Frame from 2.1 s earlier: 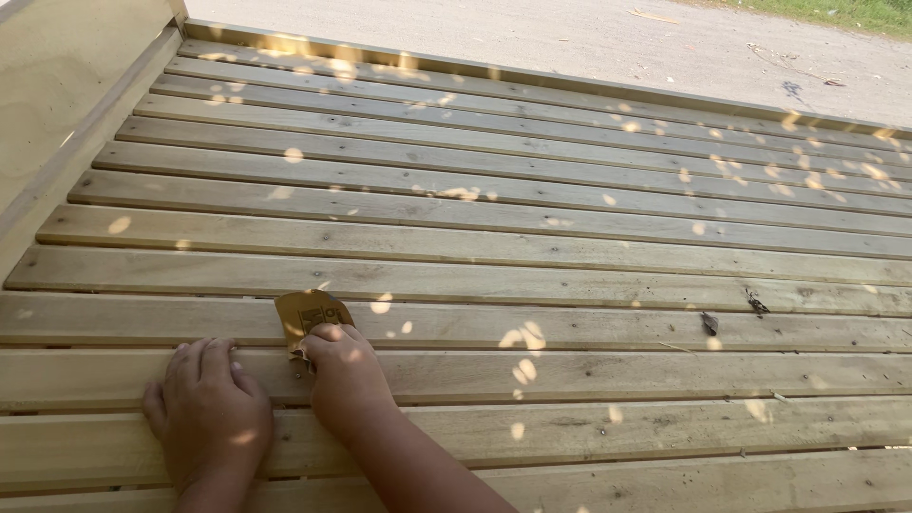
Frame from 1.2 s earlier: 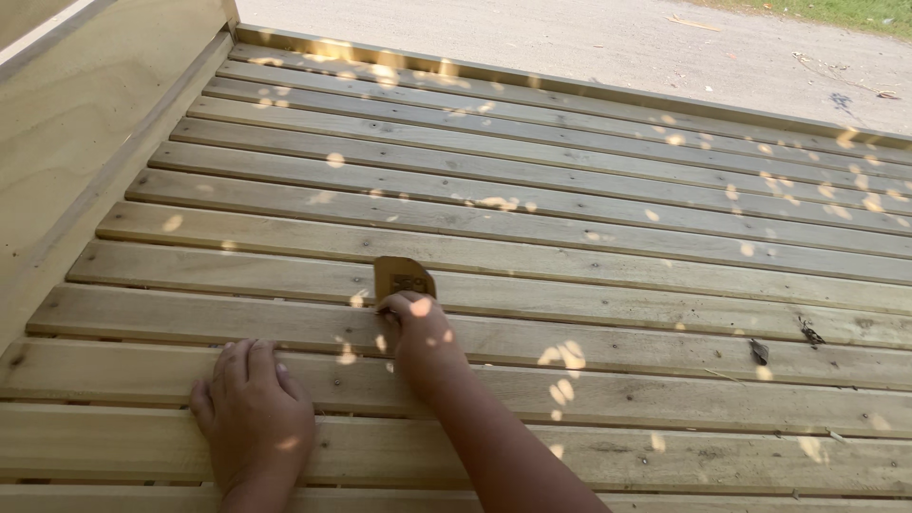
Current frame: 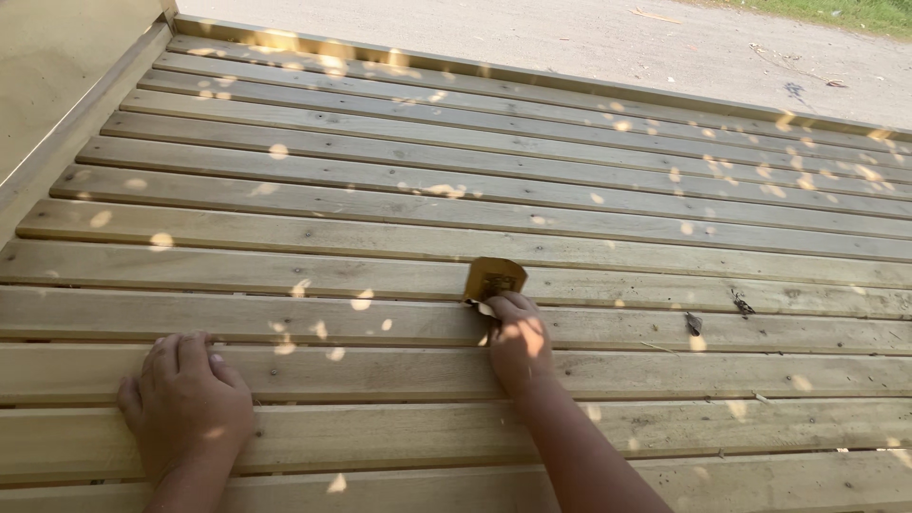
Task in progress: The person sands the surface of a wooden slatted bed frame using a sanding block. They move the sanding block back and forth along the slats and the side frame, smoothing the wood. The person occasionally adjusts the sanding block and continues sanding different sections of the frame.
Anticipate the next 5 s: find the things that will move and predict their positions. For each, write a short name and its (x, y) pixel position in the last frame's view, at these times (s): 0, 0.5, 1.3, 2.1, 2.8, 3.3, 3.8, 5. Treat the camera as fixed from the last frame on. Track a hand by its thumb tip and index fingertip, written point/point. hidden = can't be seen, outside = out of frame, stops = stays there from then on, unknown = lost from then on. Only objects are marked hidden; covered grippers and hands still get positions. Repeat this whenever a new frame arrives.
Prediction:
tan printed sandpaper piece: (494, 285) (572, 291) (397, 280) (319, 315) (572, 312) (552, 311) (485, 339) (476, 360)
left hand: (214, 359)/(201, 338) (209, 360)/(194, 340) (225, 359)/(209, 338) (236, 353)/(218, 333) (216, 350)/(203, 329) (196, 351)/(187, 338) (479, 402)/(486, 370) (476, 415)/(504, 374)
right hand: (498, 318)/(489, 299) (571, 307)/(565, 293) (406, 324)/(396, 302) (329, 367)/(313, 348) (562, 340)/(558, 329) (548, 341)/(545, 326) (504, 388)/(510, 376) (568, 362)/(591, 333)

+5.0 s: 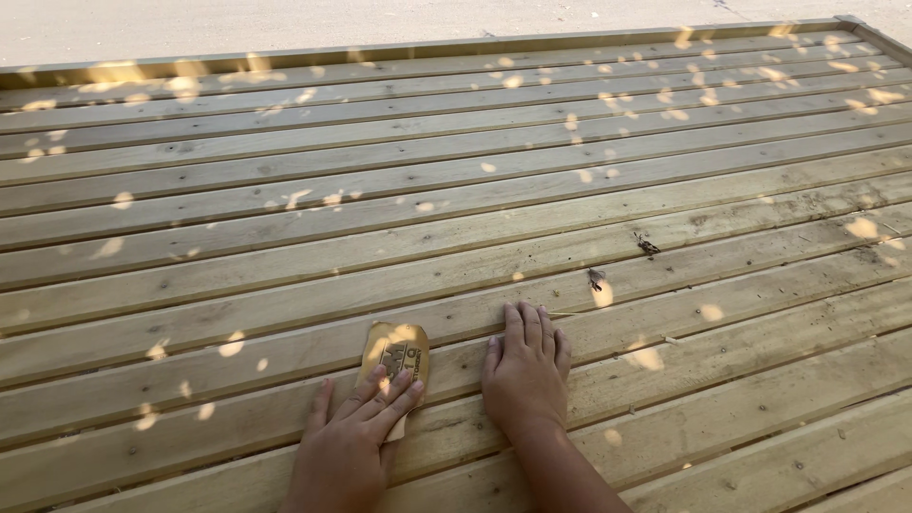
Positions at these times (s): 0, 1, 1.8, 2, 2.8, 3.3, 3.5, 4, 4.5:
tan printed sandpaper piece: (395, 363) (402, 320) (384, 292) (425, 291) (337, 348) (345, 357) (120, 414) (353, 337) (442, 309)
left hand: (404, 419)/(426, 370) (394, 373)/(413, 347) (407, 336)/(410, 308) (433, 344)/(447, 309) (347, 406)/(357, 369) (343, 417)/(352, 371) (156, 452)/(138, 412) (375, 389)/(380, 350) (454, 368)/(463, 333)
right hand: (494, 340)/(514, 304) (493, 338)/(515, 296) (473, 335)/(496, 289) (481, 328)/(504, 284) (508, 355)/(520, 313) (393, 392)/(407, 327) (345, 437)/(336, 386) (508, 349)/(528, 305) (505, 353)/(526, 309)

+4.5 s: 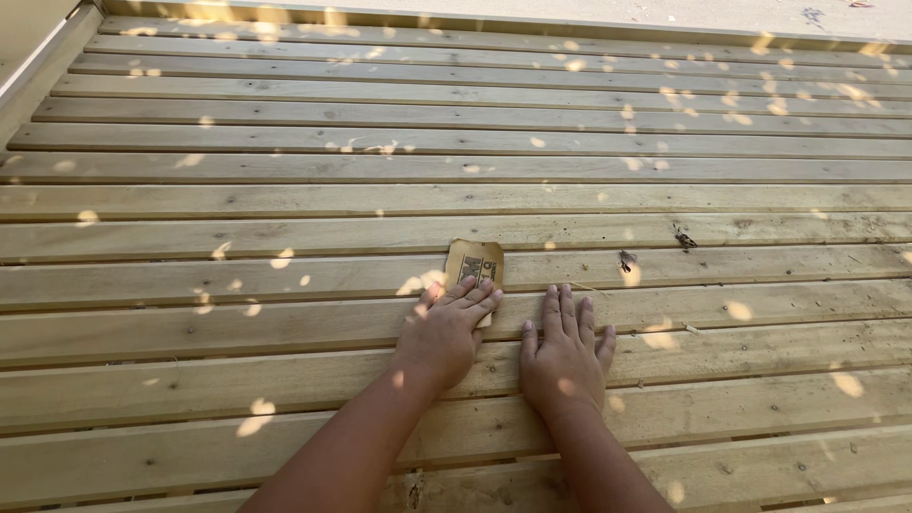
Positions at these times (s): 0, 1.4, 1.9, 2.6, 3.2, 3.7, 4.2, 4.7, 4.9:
tan printed sandpaper piece: (475, 274) (477, 303) (421, 300) (315, 312) (175, 325) (133, 322) (209, 314) (154, 314) (226, 309)
left hand: (477, 331)/(491, 301) (470, 357)/(483, 345) (424, 353)/(435, 339) (318, 359)/(332, 339) (199, 349)/(196, 339) (192, 343)/(191, 338) (214, 343)/(215, 334) (193, 345)/(190, 339) (220, 342)/(219, 335)
right hand: (529, 325)/(556, 289) (540, 322)/(561, 285) (520, 313)/(535, 276) (503, 309)/(530, 274) (496, 311)/(528, 276) stops

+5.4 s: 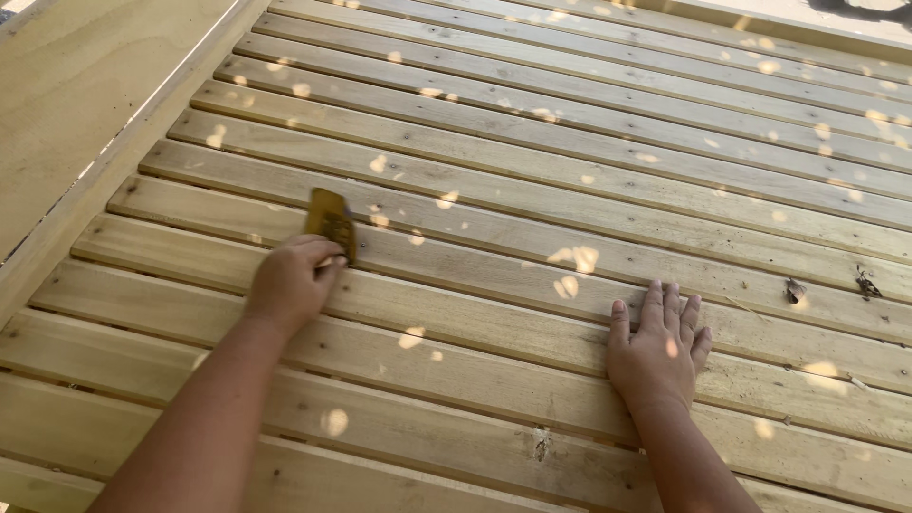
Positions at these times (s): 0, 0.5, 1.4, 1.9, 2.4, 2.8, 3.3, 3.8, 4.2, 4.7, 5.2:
tan printed sandpaper piece: (331, 227) (326, 228) (328, 227) (318, 223) (545, 285) (467, 277) (386, 272) (438, 292) (433, 300) stops
left hand: (352, 260)/(348, 252) (348, 261)/(345, 257) (341, 254)/(337, 250) (338, 261)/(338, 224) (538, 335)/(557, 313) (471, 328)/(488, 293) (406, 316)/(415, 278) (461, 338)/(449, 275) (382, 251)/(330, 163) (369, 275)/(311, 198) (362, 285)/(304, 215)
right hand: (620, 306)/(660, 282) (617, 306)/(658, 283) (618, 306)/(658, 280) (632, 307)/(662, 284) (670, 312)/(678, 287) (662, 303)/(673, 278) (648, 300)/(664, 270) (557, 272)/(595, 232) (551, 214)/(609, 155) (535, 244)/(587, 189) (527, 243)/(579, 192)

